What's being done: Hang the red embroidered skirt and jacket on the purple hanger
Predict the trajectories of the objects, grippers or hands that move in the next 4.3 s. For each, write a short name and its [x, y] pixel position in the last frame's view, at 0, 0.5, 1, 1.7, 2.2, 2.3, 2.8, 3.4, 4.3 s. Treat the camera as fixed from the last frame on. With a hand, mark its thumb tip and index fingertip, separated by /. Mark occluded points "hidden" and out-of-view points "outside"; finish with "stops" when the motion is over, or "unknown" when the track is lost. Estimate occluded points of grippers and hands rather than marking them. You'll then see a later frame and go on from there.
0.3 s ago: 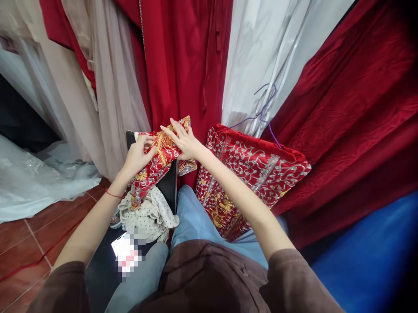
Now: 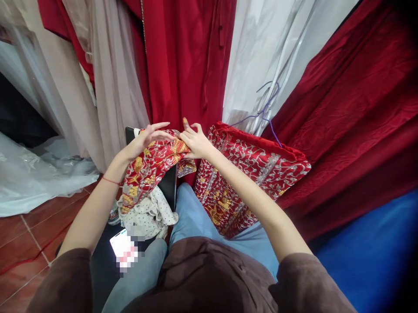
red and gold embroidered jacket: [154, 163] [164, 162] [165, 163] [161, 161] stops
red embroidered skirt: [247, 177] [247, 177] [247, 177] [243, 182] [252, 183] [255, 182] [250, 183] [253, 183] [251, 178]
left hand: [161, 132]/[169, 127] [163, 133]/[164, 136] [182, 141]/[180, 142] [231, 128]/[221, 129] [237, 135]/[226, 142] [237, 135]/[226, 142] [237, 137]/[227, 142] [237, 137]/[227, 143] [238, 142]/[227, 148]
right hand: [180, 157]/[176, 137] [188, 167]/[192, 165] [205, 177]/[205, 178] [235, 143]/[238, 143] [235, 161]/[233, 168] [236, 167]/[232, 176] [282, 187]/[273, 195] [260, 174]/[256, 173] [220, 195]/[219, 194]

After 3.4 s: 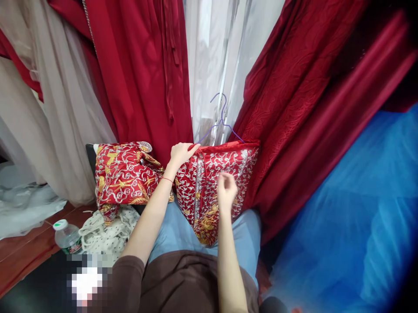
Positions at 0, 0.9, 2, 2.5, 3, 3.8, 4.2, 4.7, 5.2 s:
left hand: [199, 143]/[193, 150] [200, 148]/[193, 154] [197, 152]/[194, 151] [196, 152]/[194, 150] [203, 156]/[193, 154] [202, 150]/[194, 152] [202, 151]/[194, 152] [202, 150]/[193, 153] [188, 151]/[192, 149]
right hand: [221, 176]/[219, 175] [193, 201]/[191, 200] [213, 177]/[215, 169] [232, 177]/[229, 175] [200, 158]/[200, 161] [199, 181]/[200, 190] [197, 188]/[198, 196] [197, 192]/[199, 200] [218, 155]/[219, 146]

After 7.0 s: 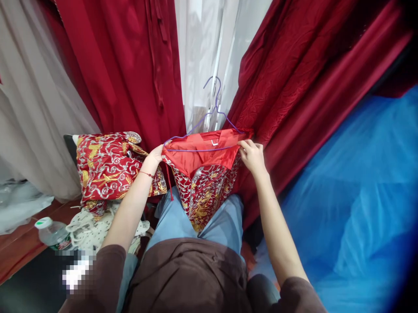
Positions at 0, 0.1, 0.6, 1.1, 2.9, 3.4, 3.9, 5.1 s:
red embroidered skirt: [202, 180] [202, 178] [204, 188] [196, 206] [196, 163] [151, 128] [96, 175] [122, 170]
right hand: [239, 147]/[234, 145] [240, 149]/[234, 148] [239, 175]/[238, 178] [191, 190]/[192, 191] unknown

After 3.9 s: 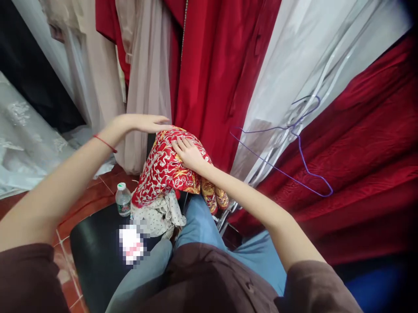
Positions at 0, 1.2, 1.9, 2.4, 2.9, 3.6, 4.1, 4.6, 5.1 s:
red embroidered skirt: [170, 163] [183, 164] [186, 164] [178, 167] [204, 172] [241, 222] [245, 223] [256, 211] [266, 224]
left hand: [174, 128]/[170, 123] [177, 126]/[173, 127] [182, 129]/[176, 130] [172, 120]/[175, 129] [192, 119]/[188, 127] [254, 187]/[258, 185] [266, 196]/[263, 188] [238, 180]/[227, 179] [252, 205]/[261, 197]
right hand: [180, 154]/[171, 143] [206, 187]/[204, 178] [208, 173]/[207, 160] [172, 159]/[172, 158] [256, 137]/[254, 141] [277, 188]/[271, 194] [292, 196]/[290, 194] [333, 196]/[334, 195] [343, 204]/[333, 200]

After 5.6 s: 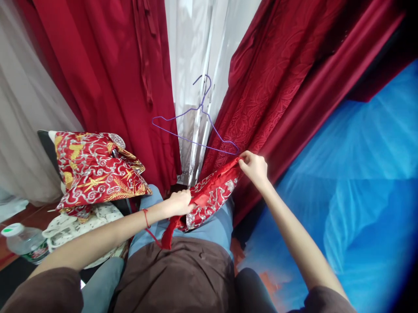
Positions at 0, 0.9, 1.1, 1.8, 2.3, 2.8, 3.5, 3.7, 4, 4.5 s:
red embroidered skirt: [206, 198] [199, 187] [199, 188] [206, 189] [195, 186] [191, 181] [190, 177] stops
purple wire hanger: [198, 123] [198, 123] [198, 123] [198, 123] [188, 122] [190, 122] [191, 120] [191, 119] [193, 117] [204, 118]
left hand: [193, 199]/[190, 194] [180, 154]/[184, 155] [180, 154]/[184, 155] [185, 155]/[189, 154] [175, 156]/[179, 153] [149, 142]/[150, 152] [134, 112]/[129, 114] [139, 110]/[133, 112] [148, 111]/[138, 112] [200, 106]/[195, 117]
right hand: [242, 159]/[239, 157] [236, 169]/[235, 172] [239, 169]/[239, 172] [241, 157]/[244, 162] [211, 137]/[211, 136] [216, 135]/[217, 135] [222, 138]/[220, 132] [223, 138]/[221, 132] stops

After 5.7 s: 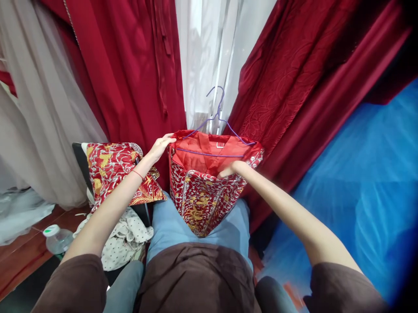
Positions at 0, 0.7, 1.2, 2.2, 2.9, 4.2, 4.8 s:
red embroidered skirt: [209, 184] [208, 184] [207, 185] [207, 183] [205, 182] [212, 176] [211, 174]
left hand: [176, 139]/[179, 138] [182, 147]/[187, 138] [185, 153]/[184, 142] [198, 137]/[187, 146] [197, 146]/[190, 143] [186, 194]/[185, 194] [190, 189]/[191, 191]
right hand: [214, 167]/[219, 162] [212, 163]/[216, 159] [205, 152]/[204, 149] [195, 143]/[192, 141] [190, 121]/[191, 116] [188, 186]/[191, 192] [191, 162]/[192, 167]

